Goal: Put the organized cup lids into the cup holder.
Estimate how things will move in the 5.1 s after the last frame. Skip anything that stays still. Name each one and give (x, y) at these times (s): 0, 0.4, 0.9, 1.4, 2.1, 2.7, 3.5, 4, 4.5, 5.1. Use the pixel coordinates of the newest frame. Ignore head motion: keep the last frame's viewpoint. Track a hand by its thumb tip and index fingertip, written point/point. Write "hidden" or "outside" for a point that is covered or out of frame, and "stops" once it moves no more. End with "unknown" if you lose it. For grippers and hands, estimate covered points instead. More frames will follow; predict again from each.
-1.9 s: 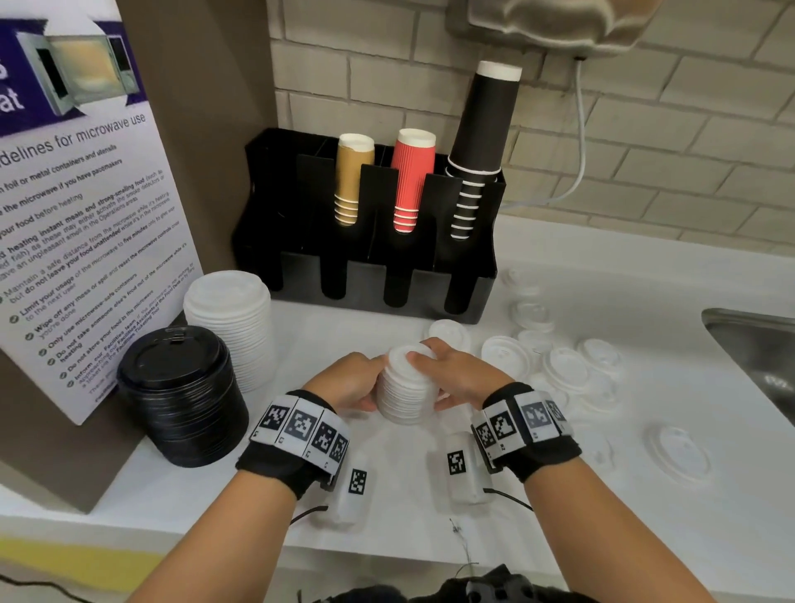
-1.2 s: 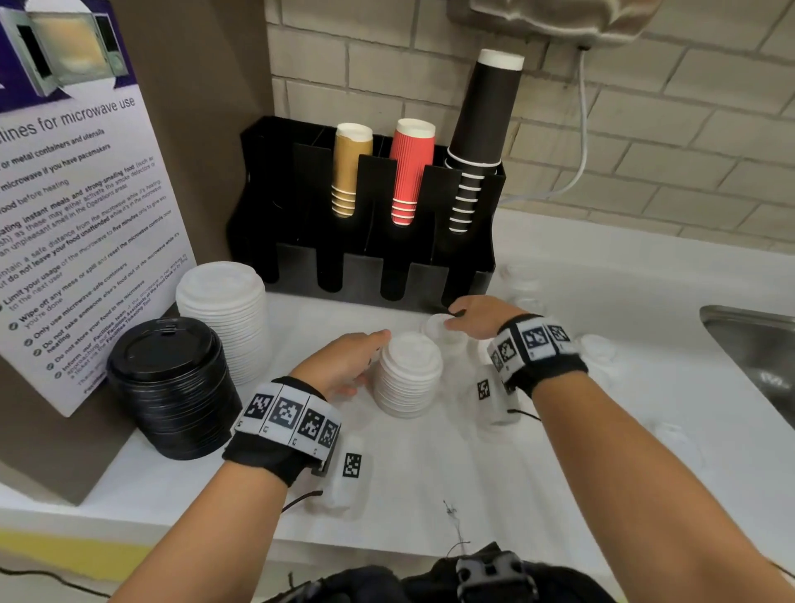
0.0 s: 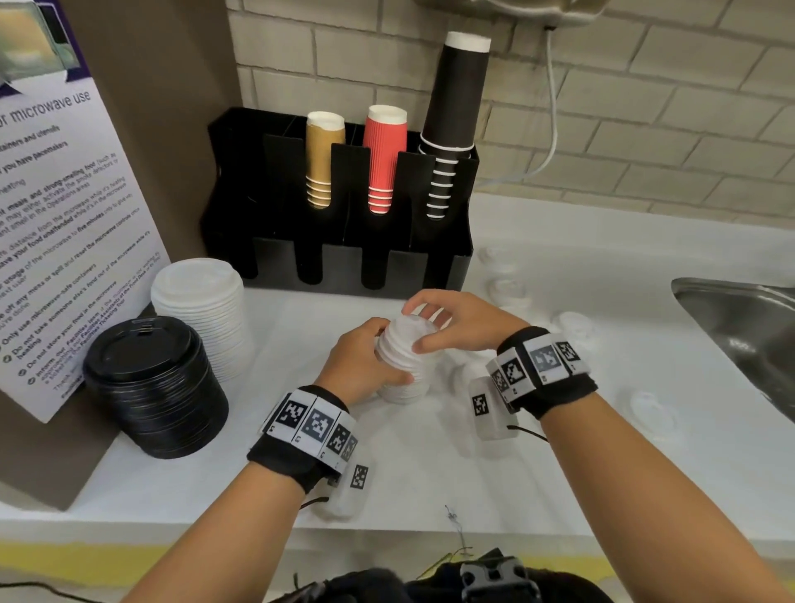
stack of small white lids: (404, 369) (405, 371) (418, 364) (422, 363) (418, 370) (424, 362) (425, 370) (427, 371) (434, 362) (440, 358)
small white cup lid: hidden hidden (476, 374) (483, 327) (424, 337) hidden hidden hidden hidden hidden
small white cup lid: (482, 330) (482, 330) (482, 330) hidden hidden (480, 330) (435, 332) (434, 335) hidden hidden
small white cup lid: hidden hidden hidden hidden hidden hidden hidden hidden (483, 336) (483, 286)
left hand: (411, 378)/(398, 329) (418, 378)/(400, 331) (428, 372)/(411, 329) (433, 373)/(414, 325) (435, 372)/(406, 304) (437, 371)/(418, 331) (440, 372)/(404, 298) (440, 372)/(405, 300) (446, 369)/(426, 326) (452, 366)/(430, 317)
right hand: (413, 349)/(402, 317) (404, 359)/(393, 322) (480, 402)/(465, 356) (481, 337)/(480, 306) (416, 357)/(410, 318) (469, 357)/(471, 344) (437, 341)/(432, 312) (423, 350)/(420, 315) (471, 317)/(475, 302) (470, 301)/(492, 274)

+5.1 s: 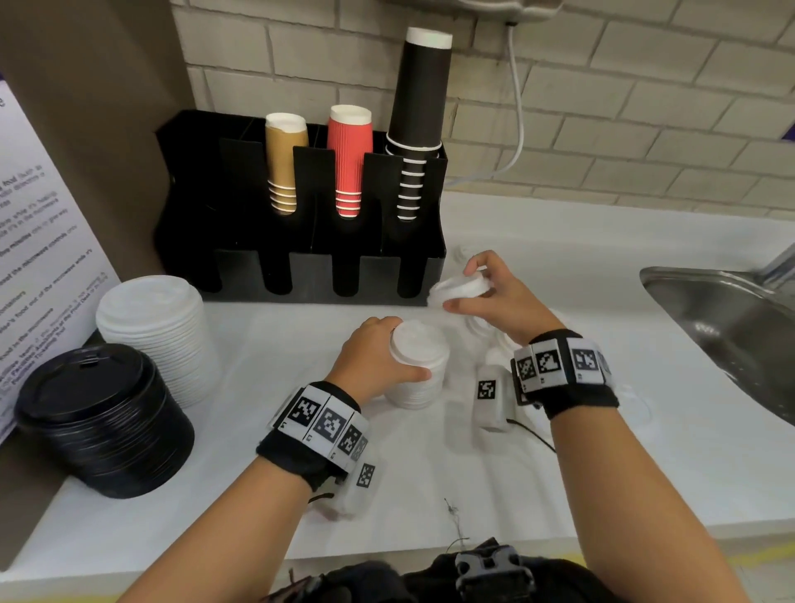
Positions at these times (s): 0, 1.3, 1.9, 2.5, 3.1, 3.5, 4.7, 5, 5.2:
stack of small white lids: (417, 366) (440, 365) (440, 366) (436, 370) (444, 364) stops
small white cup lid: hidden (547, 389) (488, 339) (442, 337) hidden hidden hidden hidden hidden
small white cup lid: (634, 405) (634, 405) (634, 405) (634, 405) hidden hidden (450, 332) (450, 332) hidden
left hand: (430, 373)/(405, 323) (452, 370)/(432, 315) (455, 372)/(432, 312) (451, 371)/(401, 280) (460, 367)/(443, 332) (460, 368)/(443, 333) (458, 371)/(411, 282) (464, 369)/(433, 304) (465, 366)/(441, 321)
right hand: (445, 306)/(466, 276) (529, 407)/(545, 371) (483, 344)/(490, 313) (432, 350)/(430, 315) (579, 379)/(603, 370) (579, 392)/(604, 384) (439, 347)/(430, 310) (436, 354)/(428, 315) (469, 320)/(473, 311)

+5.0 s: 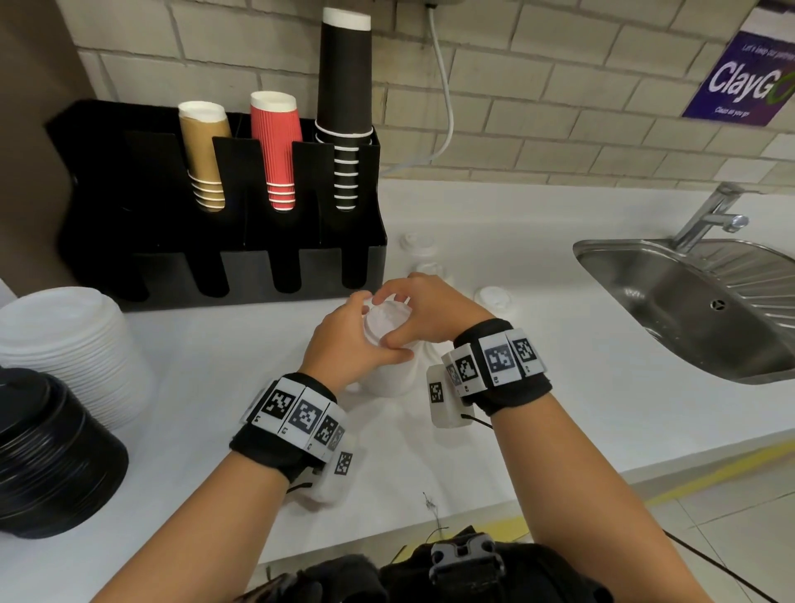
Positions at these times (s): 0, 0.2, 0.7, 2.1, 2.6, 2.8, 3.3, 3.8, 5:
small white cup lid: (449, 347) (449, 347) hidden hidden hidden hidden (461, 317) (459, 298) (397, 318)
left hand: (410, 354)/(376, 292) (411, 350)/(386, 309) (412, 350)/(386, 307) (414, 354)/(401, 311) (413, 355)/(385, 298) (417, 353)/(397, 308) (418, 351)/(394, 306) (416, 352)/(393, 307) (420, 350)/(396, 301)
right hand: (381, 342)/(371, 304) (412, 305)/(416, 295) (464, 351)/(436, 325) (400, 327)/(402, 300) (383, 338)/(383, 302) (384, 339)/(382, 304) (456, 330)/(458, 298) (448, 316)/(461, 281) (391, 336)/(383, 307)

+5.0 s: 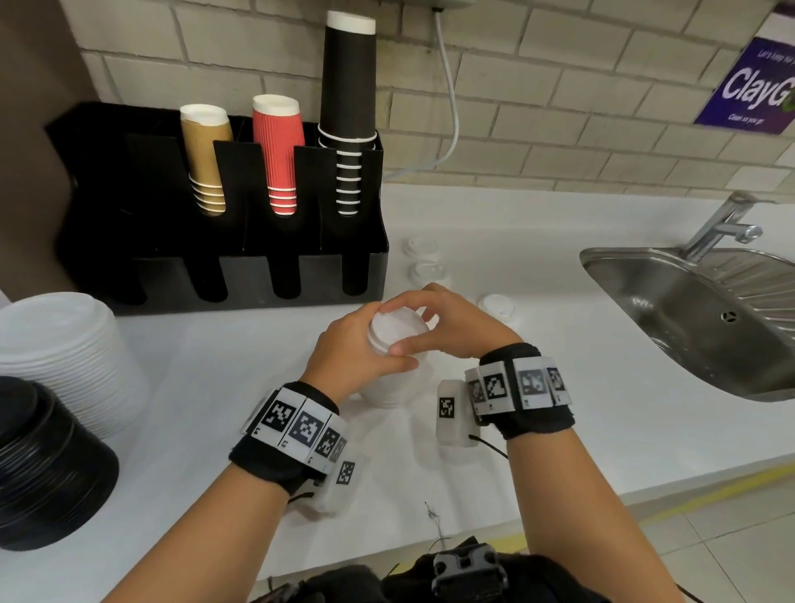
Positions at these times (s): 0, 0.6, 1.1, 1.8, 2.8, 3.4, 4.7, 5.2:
small white cup lid: hidden (427, 300) (411, 306) (398, 324) hidden hidden hidden hidden
small white cup lid: (505, 344) (505, 344) (505, 344) (505, 344) (487, 336) (399, 323) hidden hidden
small white cup lid: (497, 308) (497, 308) (497, 308) (497, 308) (497, 308) (497, 308) (489, 308) (410, 297)
left hand: (419, 362)/(396, 311) (417, 365)/(393, 314) (419, 366)/(393, 309) (419, 366)/(368, 281) (418, 359)/(397, 314) (419, 361)/(377, 293) (417, 355)/(392, 316) (420, 357)/(395, 313)
right hand: (390, 347)/(382, 316) (413, 315)/(436, 299) (412, 306)/(414, 285) (386, 345)/(382, 306) (475, 340)/(480, 317) (395, 337)/(387, 301) (484, 321)/(484, 299) (412, 304)/(399, 275)

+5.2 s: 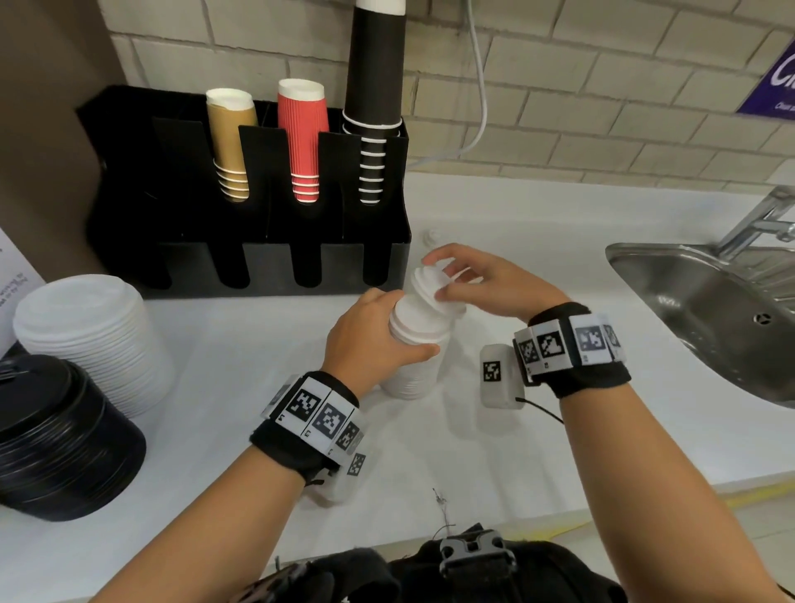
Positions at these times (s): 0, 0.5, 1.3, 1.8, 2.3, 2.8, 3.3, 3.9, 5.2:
stack of small white lids: (416, 349) (415, 348) (413, 321) (415, 321) (414, 320) (414, 321) (413, 323) (416, 317) (420, 316)
small white cup lid: (436, 288) (420, 310) hidden hidden hidden hidden hidden hidden hidden
small white cup lid: (451, 267) (451, 267) (451, 267) (442, 261) (436, 257) (431, 262) (421, 286) hidden hidden
small white cup lid: (440, 237) (440, 237) (440, 237) (440, 237) (440, 237) (440, 237) (440, 237) (440, 237) (460, 230)
left hand: (442, 349)/(417, 304) (438, 349)/(382, 259) (438, 319)/(414, 277) (436, 323)/(413, 278) (437, 322)/(412, 275) (440, 319)/(387, 250) (437, 321)/(381, 249) (441, 310)/(415, 275) (446, 316)/(426, 275)
right hand: (435, 295)/(422, 266) (418, 326)/(404, 291) (455, 228)/(451, 230) (433, 282)/(436, 253) (428, 269)/(433, 252) (426, 265)/(417, 245) (413, 304)/(395, 274) (445, 213)/(440, 211) (454, 222)/(454, 209)

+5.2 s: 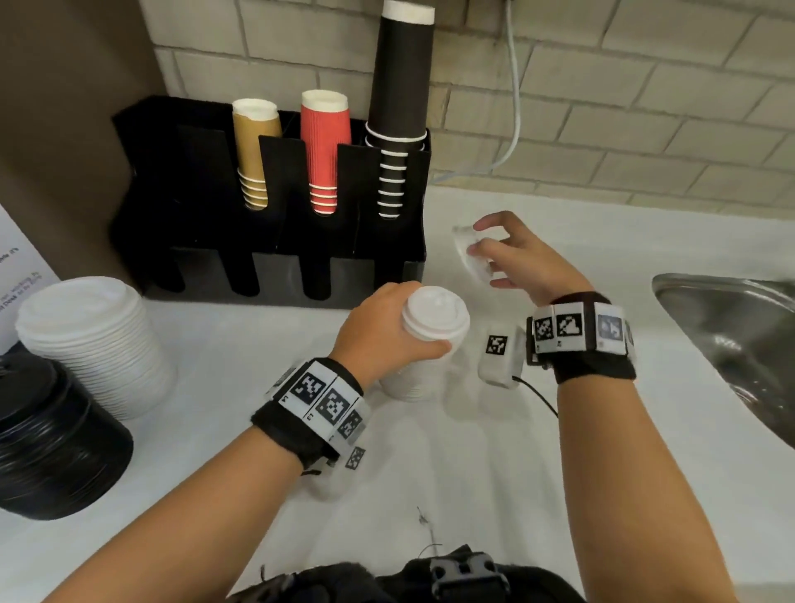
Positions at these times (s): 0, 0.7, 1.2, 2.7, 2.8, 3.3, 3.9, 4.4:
stack of small white lids: (425, 343) (421, 346) (431, 333) (444, 320) (443, 315) (422, 356) stops
short bunch of white lids: hidden hidden hidden (459, 275) (459, 260) (323, 255) (277, 265) (273, 262)
small white cup lid: (473, 254) (426, 310) hidden hidden hidden hidden hidden hidden
left hand: (450, 347)/(434, 299) (443, 341)/(393, 262) (420, 291)/(417, 331) (321, 306)/(330, 310) (321, 297)/(331, 297) (303, 252)/(315, 224) (237, 249)/(276, 236) (229, 242)/(278, 234)
right hand: (469, 245)/(470, 231) (411, 320)/(413, 287) (442, 301)/(451, 277) (453, 304)/(436, 260) (454, 291)/(435, 244) (311, 277)/(284, 222) (277, 292)/(244, 226) (271, 294)/(244, 220)

